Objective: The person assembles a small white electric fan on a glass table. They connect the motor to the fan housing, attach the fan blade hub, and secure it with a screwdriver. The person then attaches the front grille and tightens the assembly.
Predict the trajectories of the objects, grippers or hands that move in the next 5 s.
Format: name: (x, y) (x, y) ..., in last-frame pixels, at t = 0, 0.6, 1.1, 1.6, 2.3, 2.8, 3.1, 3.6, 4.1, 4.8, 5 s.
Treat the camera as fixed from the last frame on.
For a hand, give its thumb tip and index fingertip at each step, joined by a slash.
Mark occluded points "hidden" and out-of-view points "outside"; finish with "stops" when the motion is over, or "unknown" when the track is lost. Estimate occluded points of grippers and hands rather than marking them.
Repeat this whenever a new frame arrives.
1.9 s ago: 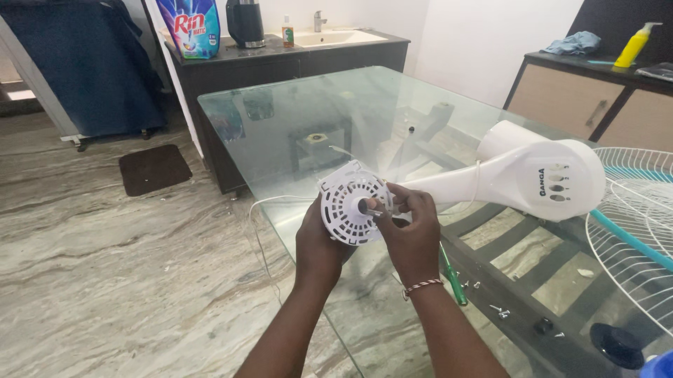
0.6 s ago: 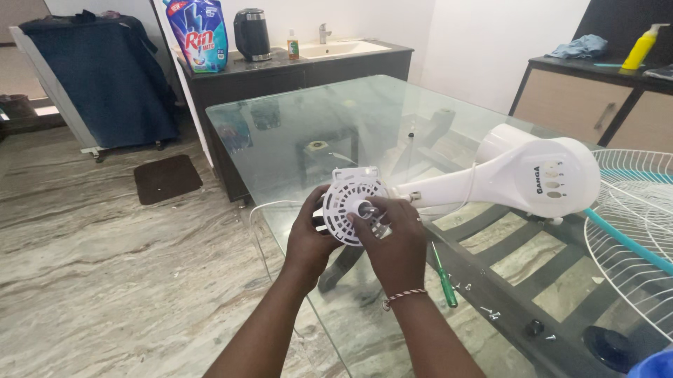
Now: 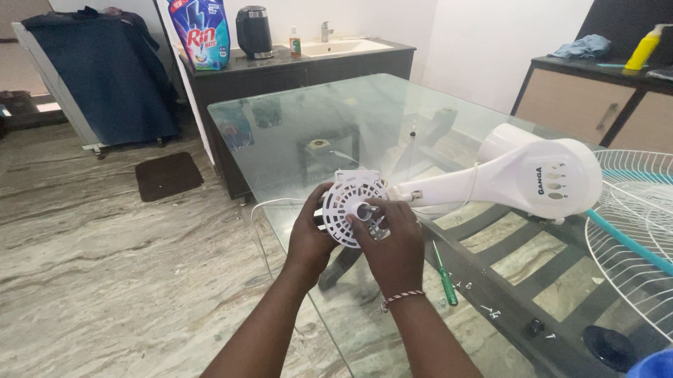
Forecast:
left hand: (351, 227)/(330, 185) (352, 227)/(331, 184) (353, 227)/(331, 183) (352, 228)/(330, 185) (353, 226)/(330, 184) (354, 227)/(311, 175) (357, 226)/(322, 172) (354, 224)/(342, 180) stops

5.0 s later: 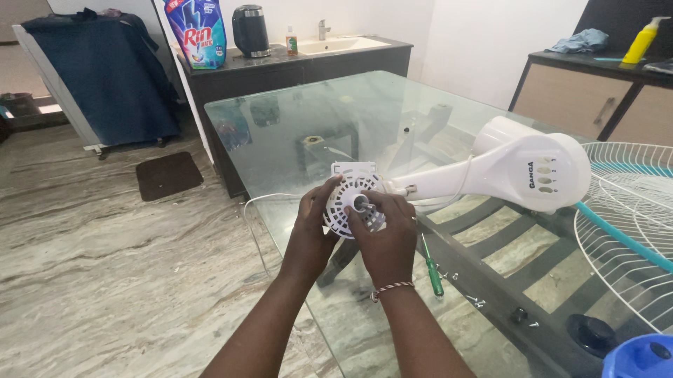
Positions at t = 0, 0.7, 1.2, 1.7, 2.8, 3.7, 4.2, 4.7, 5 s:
left hand: (348, 224)/(338, 176) (350, 224)/(326, 173) (349, 224)/(341, 176) (347, 223)/(343, 178) stops

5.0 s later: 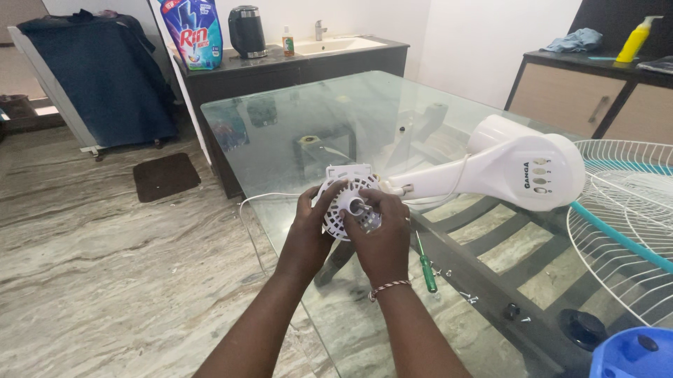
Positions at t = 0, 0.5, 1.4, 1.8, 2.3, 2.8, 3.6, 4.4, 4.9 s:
round white vented motor cover: (351, 204) (347, 196) (346, 184) (347, 188) (348, 189) (347, 193) (343, 189) (337, 186) (334, 187)
white fan body with motor: (480, 176) (476, 171) (462, 162) (465, 166) (477, 173) (478, 173) (473, 173) stops
left hand: (342, 222)/(343, 180) (340, 218)/(294, 167) (346, 212)/(310, 179) (337, 189)/(312, 184) (309, 186)/(322, 174) (326, 191)/(319, 180) (337, 200)/(314, 176) (328, 194)/(319, 180) (323, 194)/(318, 181)
right hand: (344, 215)/(363, 196) (338, 206)/(394, 198) (335, 192)/(364, 185) (340, 198)/(358, 185) (363, 193)/(367, 185) (370, 191)/(367, 189) (362, 197)/(362, 184) (352, 199)/(358, 189) (352, 199)/(367, 201)

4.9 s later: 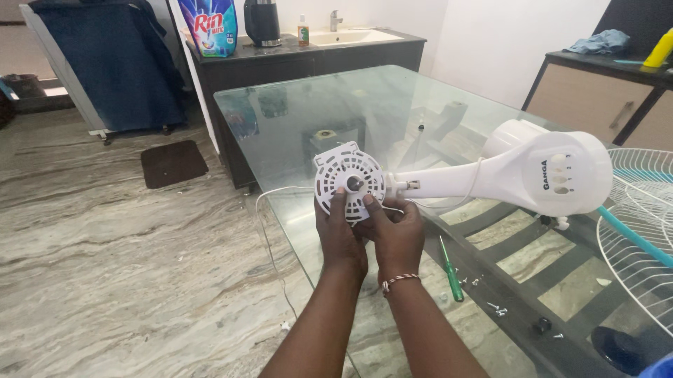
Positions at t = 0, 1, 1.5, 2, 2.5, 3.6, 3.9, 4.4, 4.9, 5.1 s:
right hand: (369, 197)/(383, 200) (347, 204)/(351, 175) (350, 199)/(354, 180) (351, 195)/(354, 179) (350, 199)/(355, 179) (349, 199)/(356, 177) (351, 199)/(356, 178) (349, 200)/(357, 181) stops

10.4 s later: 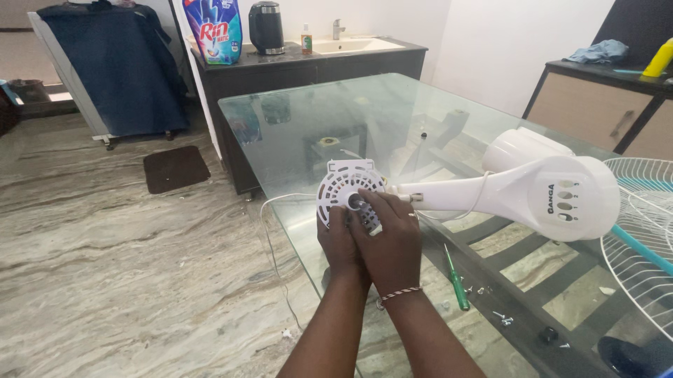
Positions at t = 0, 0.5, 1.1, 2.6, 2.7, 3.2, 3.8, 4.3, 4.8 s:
right hand: (353, 214)/(363, 191) (355, 214)/(365, 192) (354, 214)/(364, 192) (379, 217)/(377, 193) (394, 216)/(391, 195) (391, 212)/(399, 191) (380, 210)/(388, 199) stops

